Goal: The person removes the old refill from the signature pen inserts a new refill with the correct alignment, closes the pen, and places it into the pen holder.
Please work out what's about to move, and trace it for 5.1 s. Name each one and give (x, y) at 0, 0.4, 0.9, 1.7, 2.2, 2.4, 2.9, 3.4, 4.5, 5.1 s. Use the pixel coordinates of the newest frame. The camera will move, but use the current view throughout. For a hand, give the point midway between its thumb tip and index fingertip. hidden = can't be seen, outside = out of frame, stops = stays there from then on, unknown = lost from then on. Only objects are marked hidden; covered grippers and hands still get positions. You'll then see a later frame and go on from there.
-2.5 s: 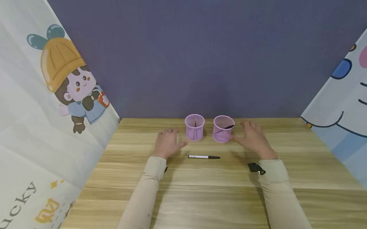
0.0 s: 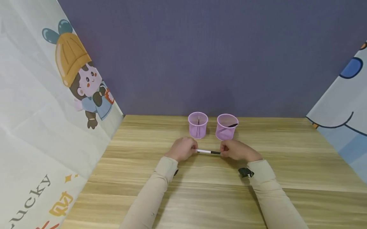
white pen barrel: (203, 151) (203, 145) (202, 142) stops
black pen grip section with refill: (216, 153) (216, 146) (216, 142) stops
left hand: (199, 153) (198, 147) (198, 143) stops
right hand: (224, 155) (226, 150) (226, 146) (225, 145) stops

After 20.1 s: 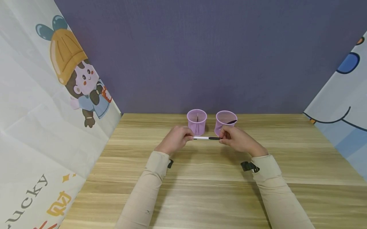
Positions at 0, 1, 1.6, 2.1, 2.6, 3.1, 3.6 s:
white pen barrel: (200, 138) (200, 137) (201, 136) (201, 135) (202, 135) (205, 129) (204, 129)
black pen grip section with refill: (214, 138) (213, 138) (214, 138) (215, 136) (215, 135) (218, 128) (217, 129)
right hand: (223, 141) (223, 141) (223, 140) (224, 137) (224, 138) (226, 130) (226, 130)

